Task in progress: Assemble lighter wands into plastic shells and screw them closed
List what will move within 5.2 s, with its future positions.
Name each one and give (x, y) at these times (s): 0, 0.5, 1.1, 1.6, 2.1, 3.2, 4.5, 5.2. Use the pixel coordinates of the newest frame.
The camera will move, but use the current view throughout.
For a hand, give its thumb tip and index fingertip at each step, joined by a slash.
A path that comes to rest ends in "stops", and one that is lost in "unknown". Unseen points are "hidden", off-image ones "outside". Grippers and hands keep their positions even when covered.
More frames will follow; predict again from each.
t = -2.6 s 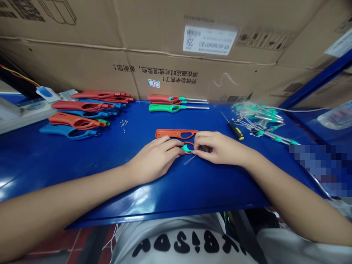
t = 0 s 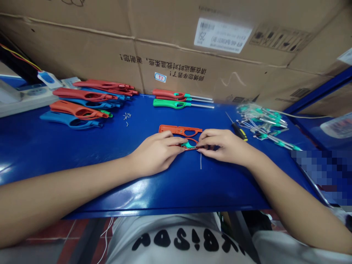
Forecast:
left hand: (180, 152)/(185, 152) (180, 152)/(185, 152) (179, 153)/(186, 150) (183, 152)/(185, 147) (180, 151)/(186, 147) (178, 149)/(185, 143) (182, 138)/(184, 135) (186, 146)/(186, 141)
right hand: (201, 150)/(196, 151) (201, 151)/(196, 151) (194, 145)/(194, 148) (195, 146)/(194, 150) (211, 130)/(203, 123) (255, 118)/(261, 118) (191, 146)/(191, 148) (193, 145)/(187, 147)

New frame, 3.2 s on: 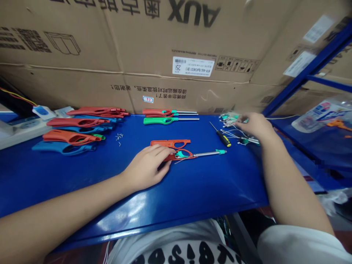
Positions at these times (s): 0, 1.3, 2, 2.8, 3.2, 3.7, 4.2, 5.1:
clear lighter gas tank: hidden (166, 149) (168, 154) stops
left hand: (169, 161)/(175, 156) (171, 151)/(173, 149) (175, 158)/(175, 154) (176, 158)/(175, 155) (175, 159)/(175, 155) (176, 159)/(178, 155) stops
right hand: (234, 125)/(239, 124) (181, 158)/(182, 159) (182, 156)/(177, 159) (182, 153)/(182, 155) (182, 153)/(181, 155) (181, 154)/(180, 157) (178, 153)/(180, 155) (178, 153)/(180, 155)

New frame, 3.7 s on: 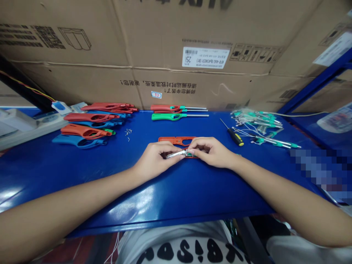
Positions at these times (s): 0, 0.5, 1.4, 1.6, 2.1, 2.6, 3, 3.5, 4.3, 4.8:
left hand: (184, 156)/(186, 152) (183, 155)/(185, 152) (184, 156)/(187, 152) (183, 155)/(186, 152) (185, 155)/(187, 152) (180, 156)/(181, 152) (180, 155)/(181, 151) (177, 153)/(182, 152) (177, 155)/(182, 152) (177, 154)/(178, 154)
right hand: (189, 152)/(188, 155) (186, 150)/(188, 153) (186, 151)/(188, 153) (186, 150)/(188, 152) (186, 152)/(190, 153) (191, 144)/(192, 146) (191, 146)/(191, 147) (191, 150)/(185, 149) (192, 164)/(182, 157) (192, 166)/(184, 159)

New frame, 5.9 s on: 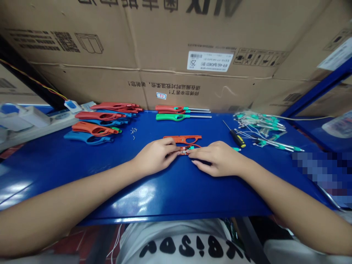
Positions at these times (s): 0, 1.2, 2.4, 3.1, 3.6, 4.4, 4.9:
red lighter shell cover half: (182, 139) (182, 139) (182, 139) (182, 139) (182, 139) (190, 135) (186, 147)
left hand: (179, 153)/(182, 153) (178, 159)/(196, 154) (177, 160)/(196, 156) (178, 159)/(196, 155) (178, 158)/(196, 154) (178, 147)/(186, 132) (179, 153)/(184, 142)
right hand: (195, 163)/(188, 159) (201, 154)/(200, 155) (205, 151)/(202, 153) (208, 154)/(200, 156) (204, 150)/(201, 152) (203, 136)/(203, 136) (197, 151)/(193, 142)

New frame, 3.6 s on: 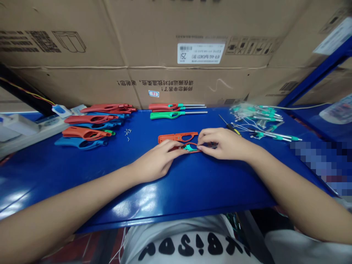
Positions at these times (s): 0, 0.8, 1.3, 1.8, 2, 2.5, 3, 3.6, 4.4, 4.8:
red lighter shell cover half: (178, 137) (185, 132) (182, 146) (196, 126) (196, 126) (194, 131) (193, 132) (191, 134) (181, 145) (182, 148)
left hand: (175, 157)/(193, 152) (173, 146)/(180, 130) (174, 151)/(179, 141) (176, 152)/(179, 145) (177, 155)/(180, 152) (177, 154)/(180, 150) (176, 153)/(179, 152) (177, 152)/(178, 146) (172, 151)/(175, 144) (172, 156)/(172, 150)
right hand: (201, 147)/(197, 149) (198, 133)/(199, 132) (193, 149)/(189, 139) (203, 121)/(205, 123) (203, 121)/(206, 123) (200, 125)/(203, 127) (200, 127)/(201, 127) (198, 137)/(191, 130) (191, 151)/(186, 140) (191, 154)/(186, 145)

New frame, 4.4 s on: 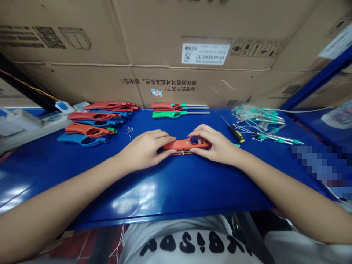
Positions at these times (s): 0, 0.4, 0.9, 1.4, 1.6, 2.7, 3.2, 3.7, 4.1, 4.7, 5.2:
red lighter shell half with green trigger and metal wand: (185, 153) (185, 152) (185, 153) (185, 152) (184, 152) (185, 147) (184, 150) (183, 152) (185, 146) (183, 147) (176, 143)
red lighter shell cover half: (183, 144) (184, 148) (183, 149) (184, 148) (183, 149) (185, 145) (184, 151) (183, 152) (185, 145) (183, 146) (176, 142)
left hand: (174, 150)/(177, 143) (174, 155)/(174, 150) (174, 155)/(173, 151) (175, 155)/(173, 151) (172, 156)/(173, 151) (178, 151)/(175, 149) (180, 156)/(178, 148) (181, 158)/(177, 158) (179, 154)/(177, 150) (179, 153)/(179, 148) (176, 148)/(175, 143)
right hand: (193, 151)/(189, 140) (193, 154)/(188, 145) (192, 156)/(188, 146) (193, 154)/(188, 145) (193, 155)/(187, 145) (193, 149)/(196, 146) (194, 148)/(195, 145) (193, 152)/(193, 150) (198, 149)/(195, 146) (196, 150)/(191, 141) (214, 137)/(217, 137)

